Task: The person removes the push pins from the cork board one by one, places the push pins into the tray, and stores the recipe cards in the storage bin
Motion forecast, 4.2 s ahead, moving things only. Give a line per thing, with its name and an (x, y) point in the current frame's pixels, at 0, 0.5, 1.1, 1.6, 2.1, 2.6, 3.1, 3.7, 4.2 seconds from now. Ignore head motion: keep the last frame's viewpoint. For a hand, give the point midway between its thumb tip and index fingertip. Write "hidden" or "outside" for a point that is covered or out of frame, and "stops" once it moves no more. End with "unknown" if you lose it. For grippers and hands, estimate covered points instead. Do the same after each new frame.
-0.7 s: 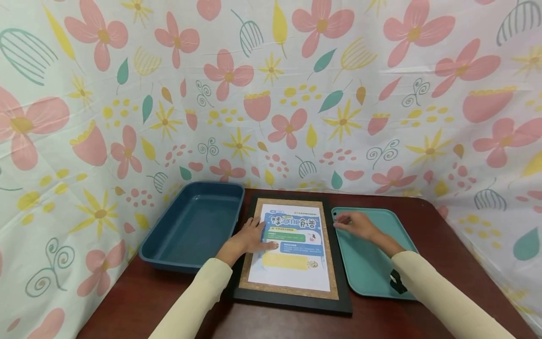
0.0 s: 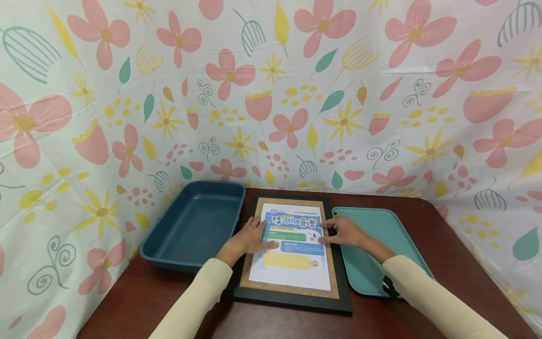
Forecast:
colorful printed recipe card: (290, 244) (290, 244) (290, 244) (290, 244) (291, 238) (284, 229) (245, 216) (202, 216) hidden
left hand: (280, 232) (272, 232) (271, 233) (272, 234) (267, 225) (258, 215) (219, 203) (181, 203) unknown
right hand: (329, 234) (328, 235) (328, 234) (328, 234) (328, 235) (332, 228) (334, 226) (344, 226) unknown

